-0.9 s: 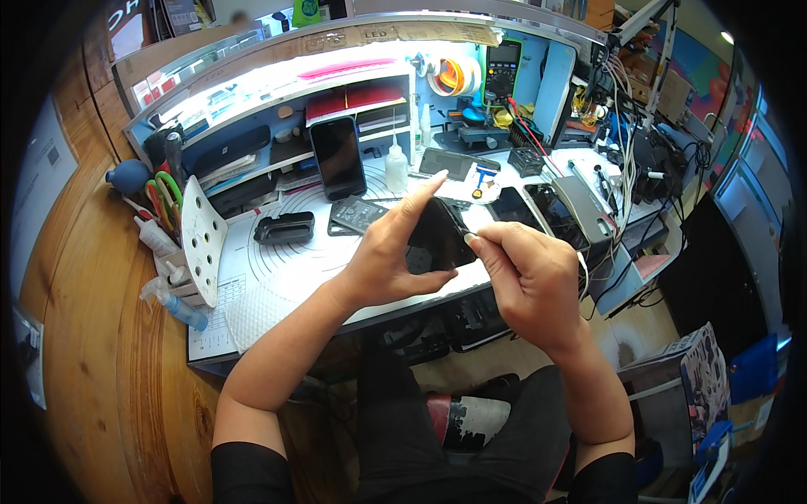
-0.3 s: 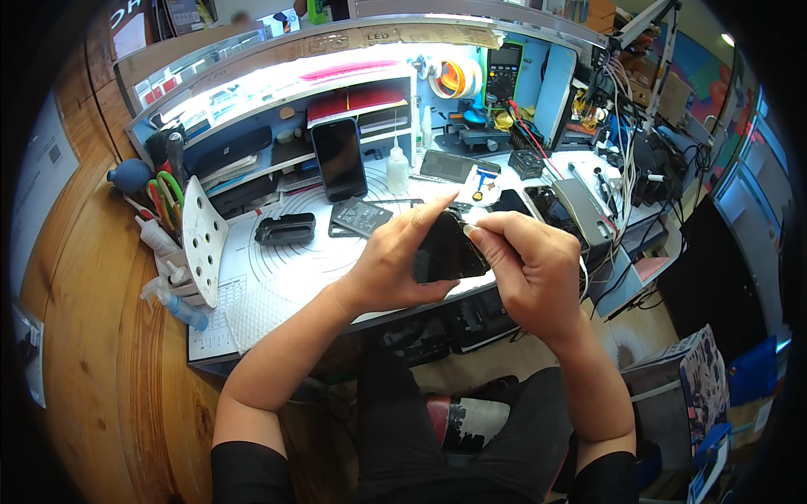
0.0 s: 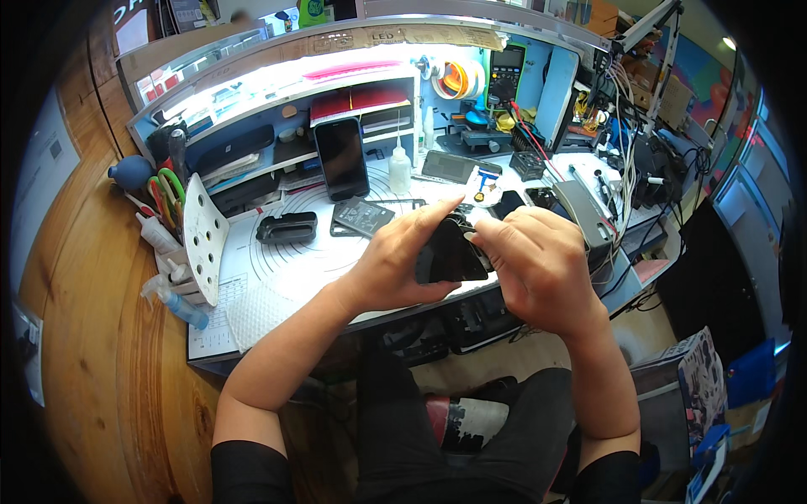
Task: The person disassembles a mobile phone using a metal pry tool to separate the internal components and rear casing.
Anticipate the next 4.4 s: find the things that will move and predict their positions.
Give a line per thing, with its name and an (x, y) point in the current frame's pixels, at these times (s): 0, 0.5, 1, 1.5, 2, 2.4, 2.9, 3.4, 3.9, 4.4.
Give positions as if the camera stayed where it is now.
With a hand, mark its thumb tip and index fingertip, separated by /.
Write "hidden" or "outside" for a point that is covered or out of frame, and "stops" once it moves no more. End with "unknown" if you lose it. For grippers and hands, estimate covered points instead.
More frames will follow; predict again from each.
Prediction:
phone display panel with orange flex cable: (450, 253) (443, 245) (439, 250) (421, 226) (411, 221) (414, 221) (421, 219) (421, 221) (405, 238) (367, 257)
phone chassis frame: (468, 243) (443, 237) (443, 241) (427, 219) (418, 215) (421, 214) (429, 213) (431, 217) (422, 215) (406, 242)
thin metal pry tool: (468, 223) (502, 262) (487, 279) (462, 271) (447, 256) (440, 246) (430, 213) (423, 198) (479, 228) (472, 244)
left hand: (451, 284)/(460, 196) (415, 245)/(422, 226) (415, 225)/(402, 194) (405, 189)/(393, 160) (418, 202)/(399, 163) (416, 201)/(399, 162) (425, 223)/(408, 154) (438, 230)/(415, 156) (384, 182)/(397, 163) (382, 189)/(422, 177)
right hand: (489, 243)/(484, 231) (516, 270)/(516, 261) (490, 287)/(492, 277) (464, 281)/(464, 267) (456, 263)/(457, 253) (458, 265)/(446, 249) (452, 233)/(439, 216) (446, 221)/(436, 206) (496, 249)/(489, 234) (452, 270)/(481, 206)

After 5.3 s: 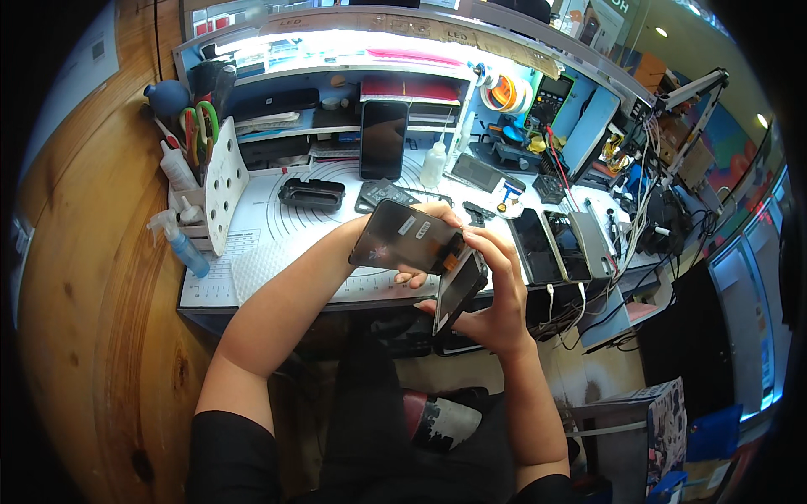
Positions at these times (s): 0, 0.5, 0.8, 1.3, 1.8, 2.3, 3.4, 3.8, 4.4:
phone display panel with orange flex cable: (403, 239) (401, 233) (415, 215) (445, 187) (423, 184) (416, 173) (424, 189) (439, 201) (384, 166)
phone chassis frame: (459, 290) (478, 299) (505, 302) (529, 294) (518, 299) (530, 274) (505, 312) (474, 393) (452, 375)
left hand: (440, 215)/(456, 241) (430, 241)/(458, 231) (438, 201)/(460, 242) (410, 152)/(471, 193) (458, 220)/(469, 183) (436, 206)/(458, 184) (438, 209)/(454, 188) (441, 226)/(458, 201) (395, 186)/(387, 159)
right hand: (429, 301)/(465, 234) (429, 316)/(484, 246) (446, 325)/(512, 256) (493, 308)/(551, 257) (487, 312)/(543, 268) (569, 280)/(532, 249) (547, 315)/(490, 284) (502, 383)/(460, 379) (473, 364)/(441, 364)

